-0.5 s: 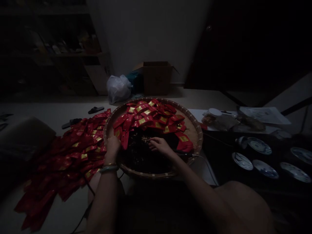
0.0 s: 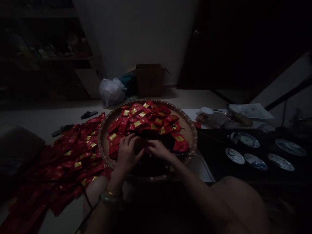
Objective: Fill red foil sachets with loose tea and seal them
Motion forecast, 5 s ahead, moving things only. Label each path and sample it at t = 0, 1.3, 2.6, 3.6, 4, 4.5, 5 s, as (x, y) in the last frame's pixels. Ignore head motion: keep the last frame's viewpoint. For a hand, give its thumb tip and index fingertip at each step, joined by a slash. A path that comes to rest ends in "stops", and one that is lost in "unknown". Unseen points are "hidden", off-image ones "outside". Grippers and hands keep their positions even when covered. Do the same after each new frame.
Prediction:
red foil sachet with gold label: (139, 145) (145, 150) (149, 152) (138, 151) (136, 152) (136, 149) (138, 144)
left hand: (143, 149)/(143, 141) (145, 145)/(146, 148) (147, 158)/(147, 146) (135, 143)/(142, 146) (135, 142)/(142, 146) (134, 140)/(141, 143) (136, 137)/(142, 138)
right hand: (145, 147)/(143, 149) (147, 156)/(148, 154) unknown

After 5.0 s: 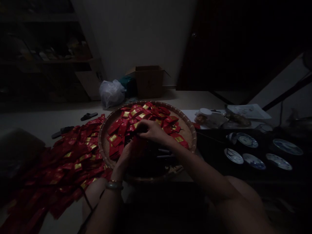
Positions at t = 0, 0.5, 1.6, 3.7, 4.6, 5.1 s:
red foil sachet with gold label: (138, 146) (139, 145) hidden (137, 146) (144, 150) (145, 155)
right hand: (138, 135)/(136, 130) (139, 135)/(137, 132) (148, 151)/(141, 144) (135, 142)/(137, 144) (145, 149)/(146, 149) (142, 144)/(140, 140)

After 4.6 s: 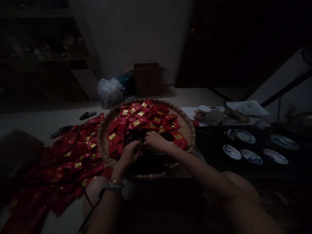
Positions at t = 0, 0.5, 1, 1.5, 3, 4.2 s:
red foil sachet with gold label: (143, 148) (144, 153) (143, 151) (143, 151) (141, 153) (140, 154)
left hand: (141, 148)/(143, 148) (141, 142)/(140, 144) (144, 146)/(144, 142) (145, 145)/(145, 144) (149, 154)/(147, 149) (138, 139)/(145, 145)
right hand: (144, 147)/(146, 147) (141, 142)/(139, 138) (139, 137)/(145, 139) (141, 141)/(144, 141) (146, 145)/(142, 139) (144, 143)/(142, 138)

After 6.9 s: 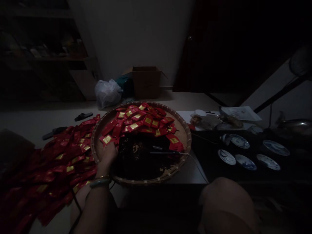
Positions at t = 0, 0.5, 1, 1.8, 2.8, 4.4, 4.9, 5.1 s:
red foil sachet with gold label: (107, 140) (111, 141) (116, 142) (126, 146) (130, 155) (130, 156) (130, 158) (126, 158)

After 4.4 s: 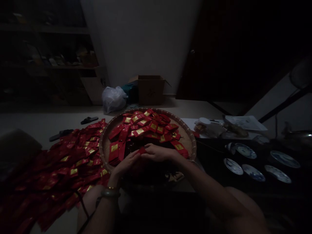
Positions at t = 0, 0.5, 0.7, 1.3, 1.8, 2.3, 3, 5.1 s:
red foil sachet with gold label: (140, 158) (140, 160) (137, 159) (137, 160) (132, 161) (133, 159) (136, 158) (142, 157)
left hand: (142, 154)/(145, 151) (143, 150)/(146, 157) (140, 146)/(144, 155) (142, 149)/(144, 152) (135, 145)/(135, 150) (137, 148)/(138, 147) (140, 151)/(139, 146) (138, 154)/(141, 152)
right hand: (141, 156)/(141, 160) (139, 163)/(144, 168) (138, 158)/(139, 162) (141, 149)/(136, 147) (147, 185)/(132, 169) (151, 151)/(146, 145) (144, 148)/(137, 148) (148, 160)/(143, 157)

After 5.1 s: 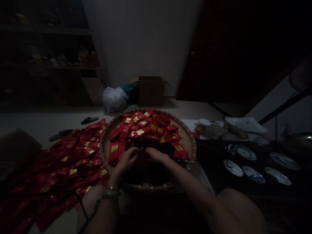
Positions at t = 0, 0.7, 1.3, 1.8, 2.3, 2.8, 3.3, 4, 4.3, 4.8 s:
red foil sachet with gold label: (142, 158) (140, 151) (142, 157) (142, 157) (143, 160) (140, 150) (140, 153) (142, 159) (140, 163) (139, 163)
left hand: (138, 155)/(141, 153) (139, 152)/(141, 153) (139, 156)/(142, 153) (139, 151)/(140, 146) (145, 153)/(143, 145) (147, 158)/(145, 150) (148, 159)/(146, 152) (141, 147)/(144, 149) (141, 146)/(144, 151) (147, 156)/(146, 153)
right hand: (148, 161)/(143, 158) (146, 145)/(140, 144) (145, 156)/(146, 155) (143, 151)/(141, 150) (142, 146)/(145, 148) (143, 149)/(140, 143) (141, 151)/(141, 149) (141, 147)/(140, 138) (141, 146)/(143, 147) (140, 146)/(140, 147)

